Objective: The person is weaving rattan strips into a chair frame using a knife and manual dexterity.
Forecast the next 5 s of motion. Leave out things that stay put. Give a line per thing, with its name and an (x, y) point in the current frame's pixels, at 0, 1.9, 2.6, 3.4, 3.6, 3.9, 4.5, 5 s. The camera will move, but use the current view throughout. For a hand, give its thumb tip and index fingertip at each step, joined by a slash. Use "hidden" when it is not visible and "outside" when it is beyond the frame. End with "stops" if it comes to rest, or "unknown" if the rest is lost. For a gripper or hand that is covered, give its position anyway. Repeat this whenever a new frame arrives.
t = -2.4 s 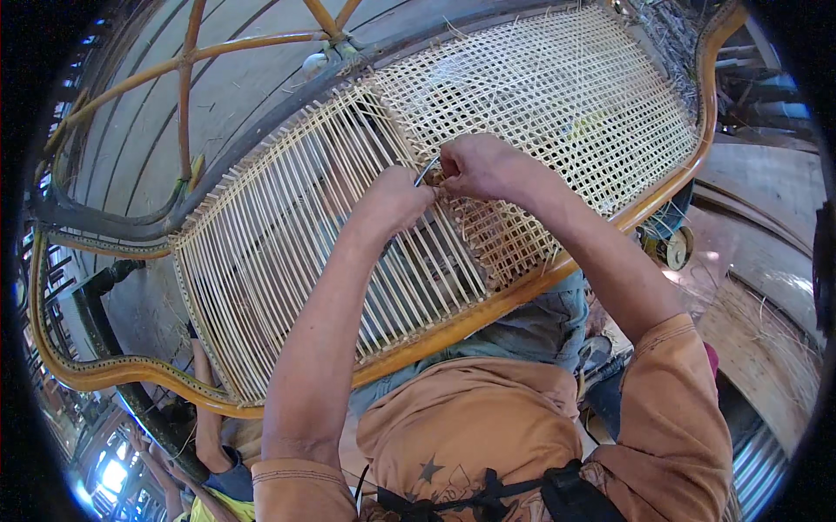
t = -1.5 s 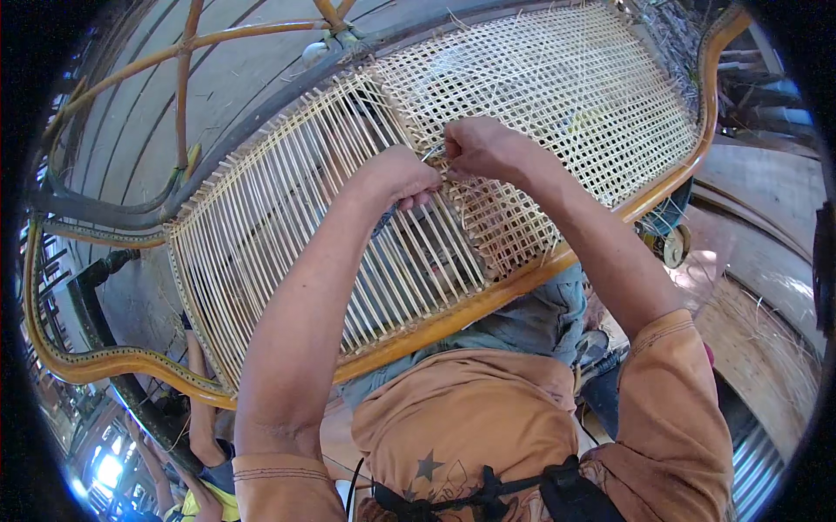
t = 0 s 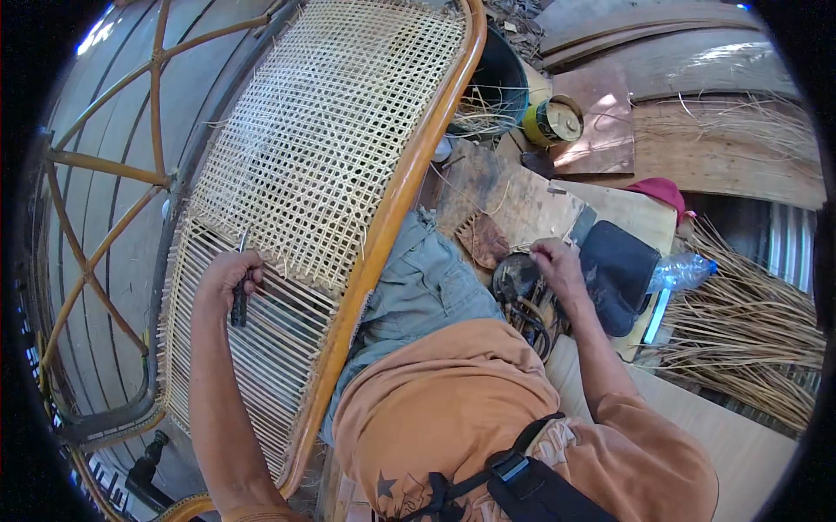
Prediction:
right hand: (534, 255)/(535, 248) (556, 256)/(553, 250) (552, 265)/(554, 261) (544, 259)/(544, 253) (541, 255)/(540, 248) (542, 251)/(543, 246) (519, 300)/(513, 292) (535, 252)/(532, 245)

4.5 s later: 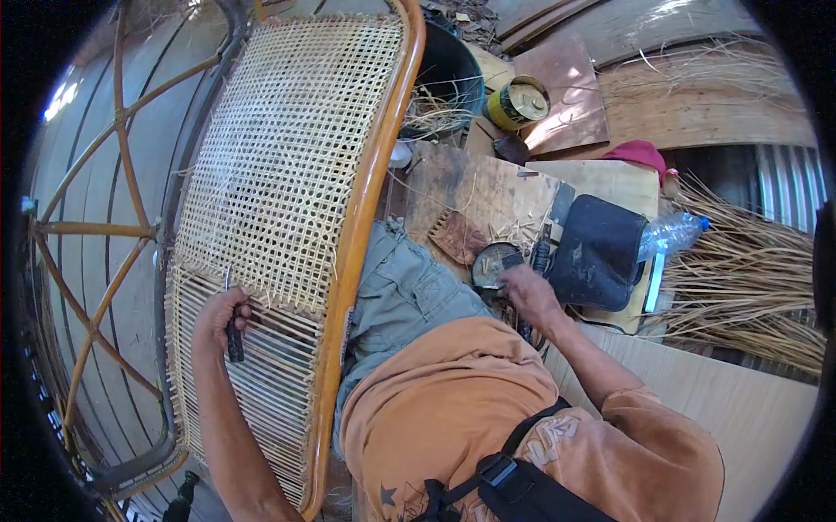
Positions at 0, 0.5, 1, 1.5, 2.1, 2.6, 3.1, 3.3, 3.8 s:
dark-handled knife: (232, 325) (230, 326) (230, 326) (233, 323) (233, 325) (239, 325) (255, 316) stops
small rattan peg: hidden hidden hidden hidden hidden hidden (339, 260) (265, 255) (253, 263)
left hand: (244, 295)/(243, 301) (240, 295)/(239, 301) (240, 296)/(239, 302) (244, 294)/(243, 300) (244, 293)/(244, 300) (248, 292)/(249, 301) (263, 284)/(263, 297) stops
right hand: (507, 291)/(500, 284) (517, 240)/(513, 233) (506, 278)/(504, 270) (485, 286)/(489, 280) (488, 301)/(493, 291) (480, 279)/(485, 271) (318, 234)/(316, 232) (263, 250)/(256, 244) (251, 261)/(256, 260)

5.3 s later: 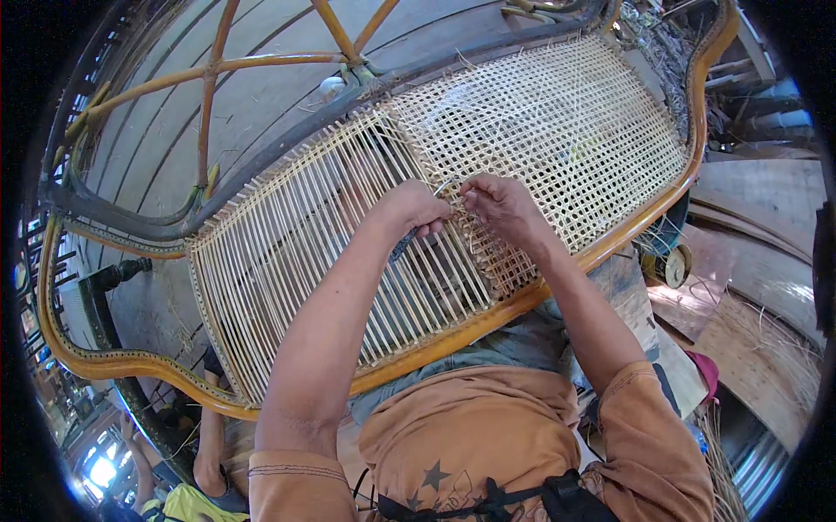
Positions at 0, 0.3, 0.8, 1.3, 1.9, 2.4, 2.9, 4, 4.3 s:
dark-handled knife: (415, 227) (417, 227) (413, 228) (415, 197) (438, 192) (445, 197) hidden (462, 299) (462, 293)
left hand: (445, 216)/(434, 228) (443, 213)/(437, 226) (441, 216)/(436, 228) (419, 212)/(419, 223) (443, 206)/(439, 201) (444, 205)/(438, 200) (409, 206)/(405, 198) (479, 298)/(468, 305) (478, 295)/(467, 307)
right hand: (466, 197)/(462, 196) (464, 200)/(460, 198) (458, 204)/(454, 204) (460, 200)/(459, 195) (472, 200)/(476, 206) (468, 203)/(470, 211) (571, 201)/(555, 201) (647, 295)/(648, 288) (574, 316)/(575, 308)

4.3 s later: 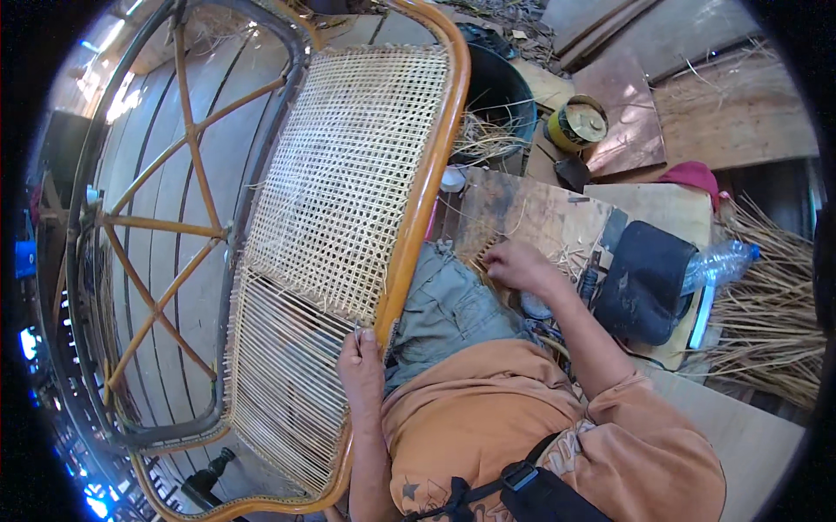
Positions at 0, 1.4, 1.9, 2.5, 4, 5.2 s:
dark-handled knife: (358, 338) (327, 314) (316, 314) hidden (319, 337) (337, 334)
left hand: (366, 331)/(375, 342) (333, 320)/(331, 328) (321, 318)/(323, 322) (327, 314)/(334, 321) (360, 303)/(360, 307) (378, 289)/(372, 300)
right hand: (490, 268)/(489, 259) (414, 247)/(417, 248) (411, 245)/(419, 247) (423, 247)/(420, 247) (399, 246)/(409, 242) (396, 262)/(404, 252)

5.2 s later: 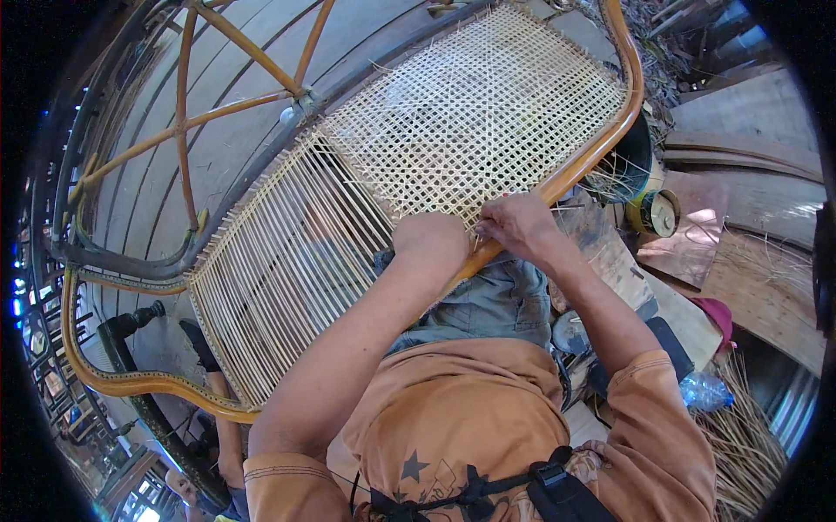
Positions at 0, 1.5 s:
dark-handled knife: (385, 258) (331, 242)
left hand: (458, 241)/(440, 246) (416, 224)/(390, 228)
right hand: (484, 226)/(494, 222) (510, 229)/(518, 224)

